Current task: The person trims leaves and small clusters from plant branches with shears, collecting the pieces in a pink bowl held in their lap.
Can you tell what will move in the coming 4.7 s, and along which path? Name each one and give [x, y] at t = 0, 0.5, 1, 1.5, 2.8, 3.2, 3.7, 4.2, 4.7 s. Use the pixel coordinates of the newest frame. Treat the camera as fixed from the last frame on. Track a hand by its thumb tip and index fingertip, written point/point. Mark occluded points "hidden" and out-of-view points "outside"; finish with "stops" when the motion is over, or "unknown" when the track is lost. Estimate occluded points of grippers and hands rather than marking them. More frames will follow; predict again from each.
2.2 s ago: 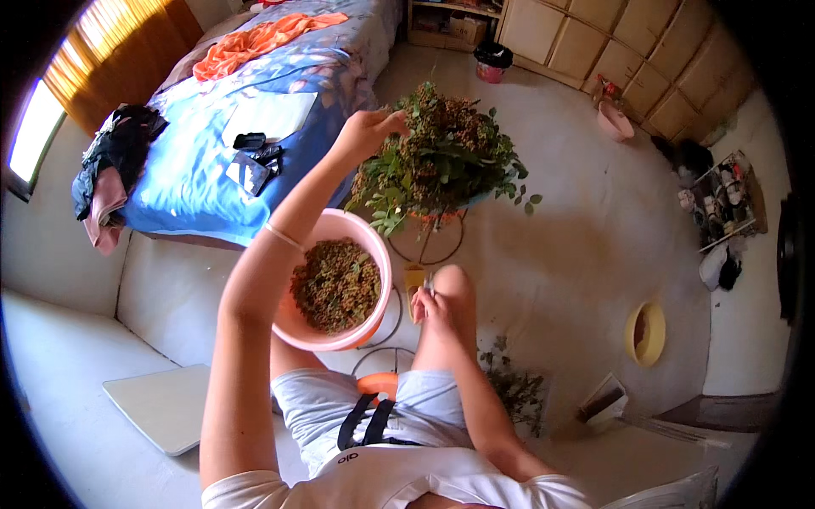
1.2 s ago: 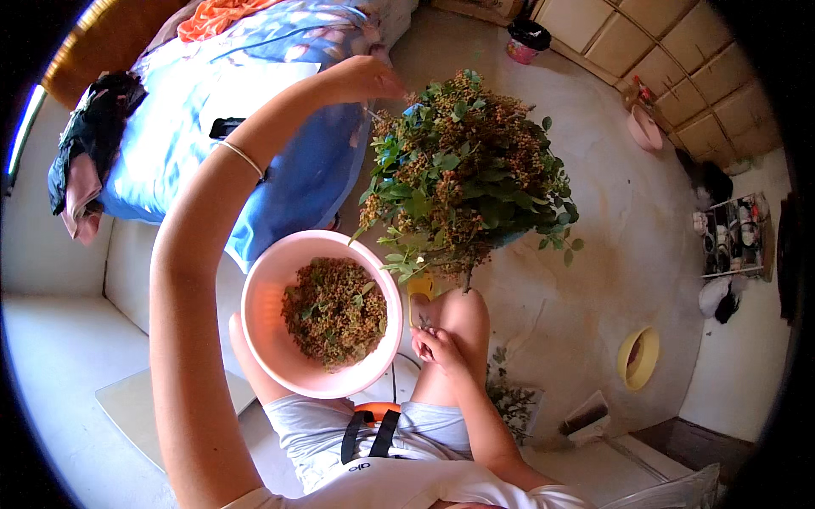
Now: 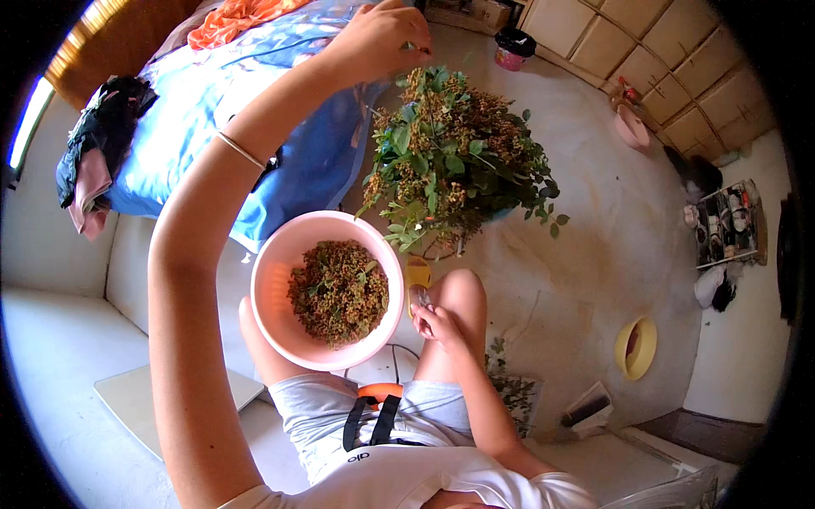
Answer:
small pink-handled shears: [422, 299] [475, 292] [455, 194] [394, 234] [378, 330] [384, 333] [392, 333] [391, 332] [382, 336]
leafy branch with berry clusters: [420, 95] [401, 85] [339, 107] [287, 225] [297, 279] [324, 307] [320, 313] stops
left hand: [424, 61]/[423, 55] [410, 11]/[414, 2] [305, 13]/[301, 6] [181, 203]/[185, 190] [264, 264]/[263, 254] [276, 322]/[274, 313] [254, 329]/[255, 319] [290, 280]/[287, 273] [291, 279]/[287, 273]
right hand: [415, 303]/[421, 322] [465, 291]/[459, 298] [426, 189]/[431, 190] [365, 233]/[382, 241] [352, 335]/[358, 341] [366, 335]/[376, 354] [373, 341]/[378, 346] [375, 336]/[384, 350] [366, 339]/[374, 350]

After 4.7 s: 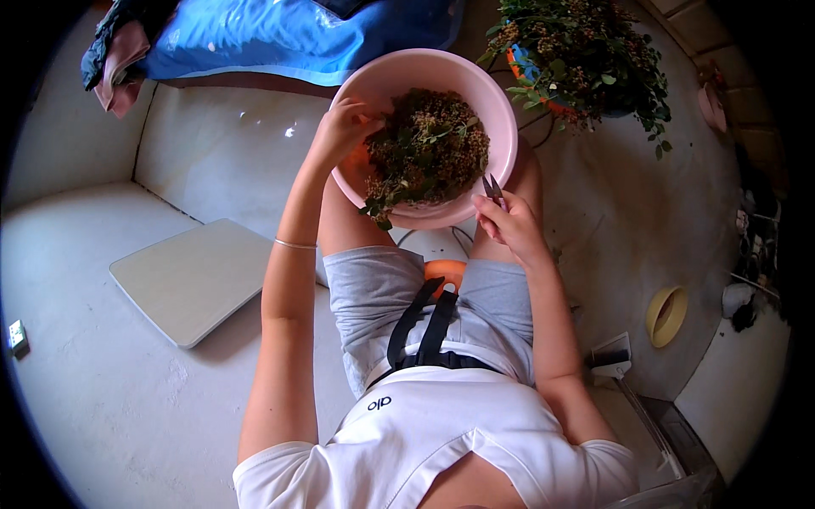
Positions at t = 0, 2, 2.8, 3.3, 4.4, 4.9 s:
small pink-handled shears: [494, 195] hidden [511, 177] [498, 198] [501, 218] [500, 218]
leafy branch with berry clusters: [405, 163] [435, 169] [443, 137] [440, 140] [436, 154] [444, 155]
left hand: [379, 117]/[374, 112] [424, 204]/[439, 196] [396, 195]/[396, 176] [425, 162]/[420, 147] [425, 200]/[423, 197] [442, 204]/[433, 200]
right hand: [476, 193]/[480, 210] [439, 144]/[464, 135] [470, 159]/[504, 147] [455, 181]/[498, 169] [538, 236]/[543, 214] [538, 244]/[542, 217]

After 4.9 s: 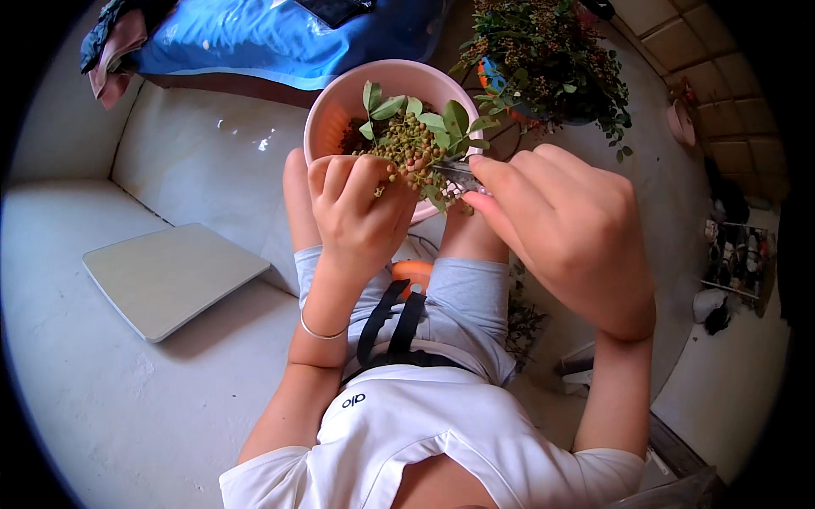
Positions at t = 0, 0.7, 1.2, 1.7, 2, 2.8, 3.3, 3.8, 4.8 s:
small pink-handled shears: [463, 176] [460, 177] [461, 154] [451, 141] [449, 128] [448, 102] [420, 108] [401, 155] [419, 174]
leafy branch with berry clusters: [415, 143] [421, 143] [420, 145] [423, 152] [425, 158] [382, 127] [356, 116] [370, 120] [379, 146]
left hand: [412, 182]/[404, 174] [411, 185]/[411, 180] [420, 171]/[418, 169] [417, 164]/[420, 155] [415, 172]/[421, 158] [372, 144]/[366, 129] [350, 132]/[341, 123] [362, 141]/[356, 133] [378, 169]/[371, 163]
right hand: [499, 202]/[500, 170] [493, 197]/[497, 168] [473, 157]/[484, 143] [451, 143]/[467, 130] [442, 131]/[459, 113] [452, 105]/[445, 99] [426, 92]/[408, 108] [412, 151]/[392, 162] [436, 175]/[410, 188]

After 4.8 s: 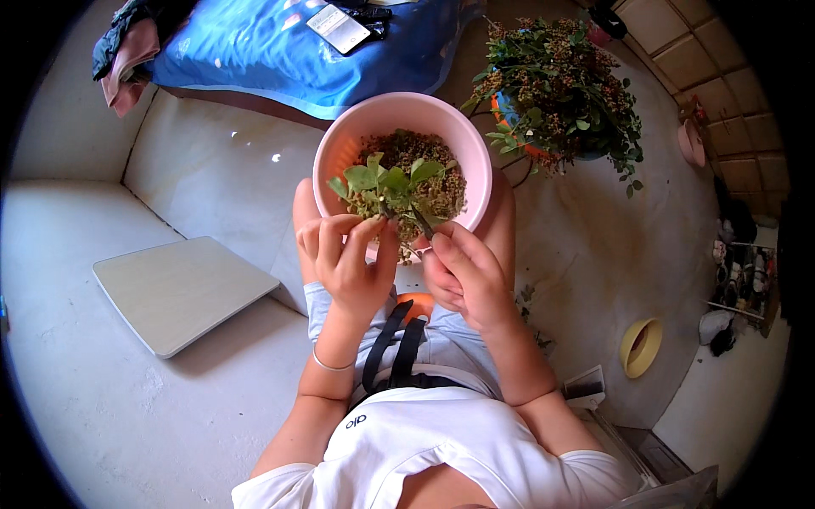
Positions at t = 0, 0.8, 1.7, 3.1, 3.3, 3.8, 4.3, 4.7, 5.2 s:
small pink-handled shears: [427, 230] [435, 245] [546, 222] [484, 231] [470, 223] [479, 212] [486, 201] [492, 194] [483, 198]
leafy branch with berry clusters: [388, 199] [414, 205] [396, 194] [423, 209] [424, 204] [420, 192] [417, 188] [407, 180] [407, 182]
left hand: [387, 221]/[380, 217] [389, 222]/[388, 214] [386, 230]/[399, 218] [404, 256]/[424, 244] [402, 254]/[423, 240] [404, 238]/[419, 226] [401, 230]/[416, 213] [392, 217]/[413, 213] [394, 214]/[409, 211]
right hand: [443, 233]/[417, 243] [450, 240]/[426, 256] [533, 231]/[521, 205] [466, 242]/[466, 220] [466, 227]/[461, 219] [458, 217]/[453, 212] [462, 210]/[459, 208] [486, 178]/[480, 193] [485, 167]/[467, 176]

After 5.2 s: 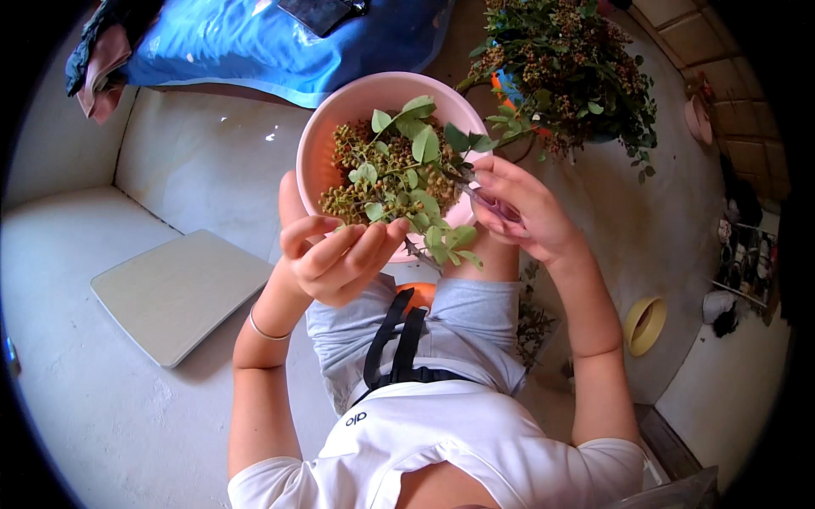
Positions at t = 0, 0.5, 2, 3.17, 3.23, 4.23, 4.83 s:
small pink-handled shears: [484, 201] hidden [422, 242] [422, 236] [422, 235] [489, 219] [458, 232]
leafy branch with berry clusters: [395, 188] [378, 188] [383, 202] [401, 209] [402, 209] [372, 155] [344, 162]
left hand: [382, 225]/[398, 224] [365, 229]/[382, 224] [381, 253]/[400, 249] [389, 254]/[402, 255] [389, 252]/[401, 254] [344, 160]/[335, 147] [317, 138]/[316, 138]
right hand: [486, 166]/[465, 176] [456, 176]/[463, 180] [440, 233]/[429, 244] [442, 229]/[433, 245] [440, 227]/[432, 243] [499, 199]/[470, 220] [463, 214]/[434, 223]

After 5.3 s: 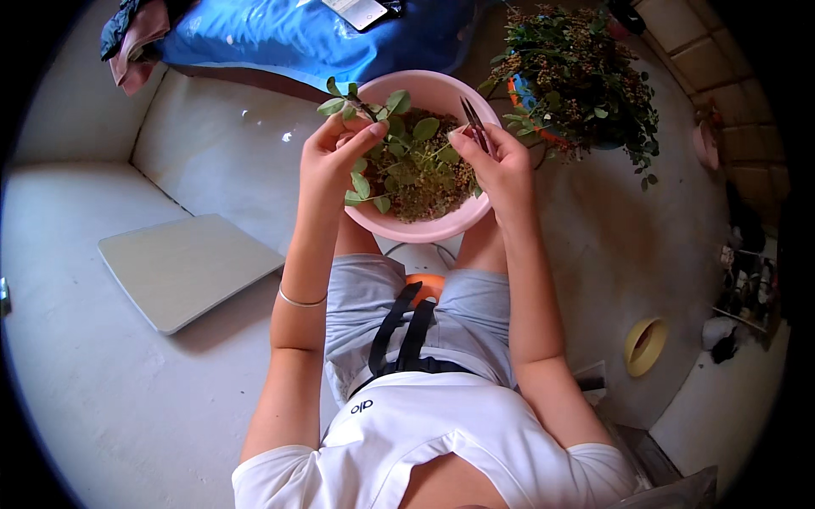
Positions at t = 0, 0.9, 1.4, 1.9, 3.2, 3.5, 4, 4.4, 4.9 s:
small pink-handled shears: [478, 130] [501, 113] [516, 116] [578, 237] [460, 243] [462, 245] [472, 238] [474, 242] [467, 237]
leafy branch with berry clusters: [388, 145] [397, 184] [406, 212] [420, 229] [406, 230] [405, 229] [405, 229] [400, 232] [407, 220]
left hand: [377, 123]/[371, 120] [404, 203]/[385, 182] [407, 230]/[396, 206] [423, 283]/[405, 294] [414, 269]/[396, 283] [417, 276]/[418, 290] [407, 265]/[380, 258] [395, 251]/[374, 238] [412, 265]/[394, 256]
right hand: [458, 134]/[459, 132] [481, 116]/[465, 121] [486, 129]/[470, 121] [522, 195]/[548, 194] [478, 244]/[438, 241] [476, 225]/[434, 243] [484, 214]/[448, 244] [481, 221]/[447, 243] [477, 212]/[443, 249]

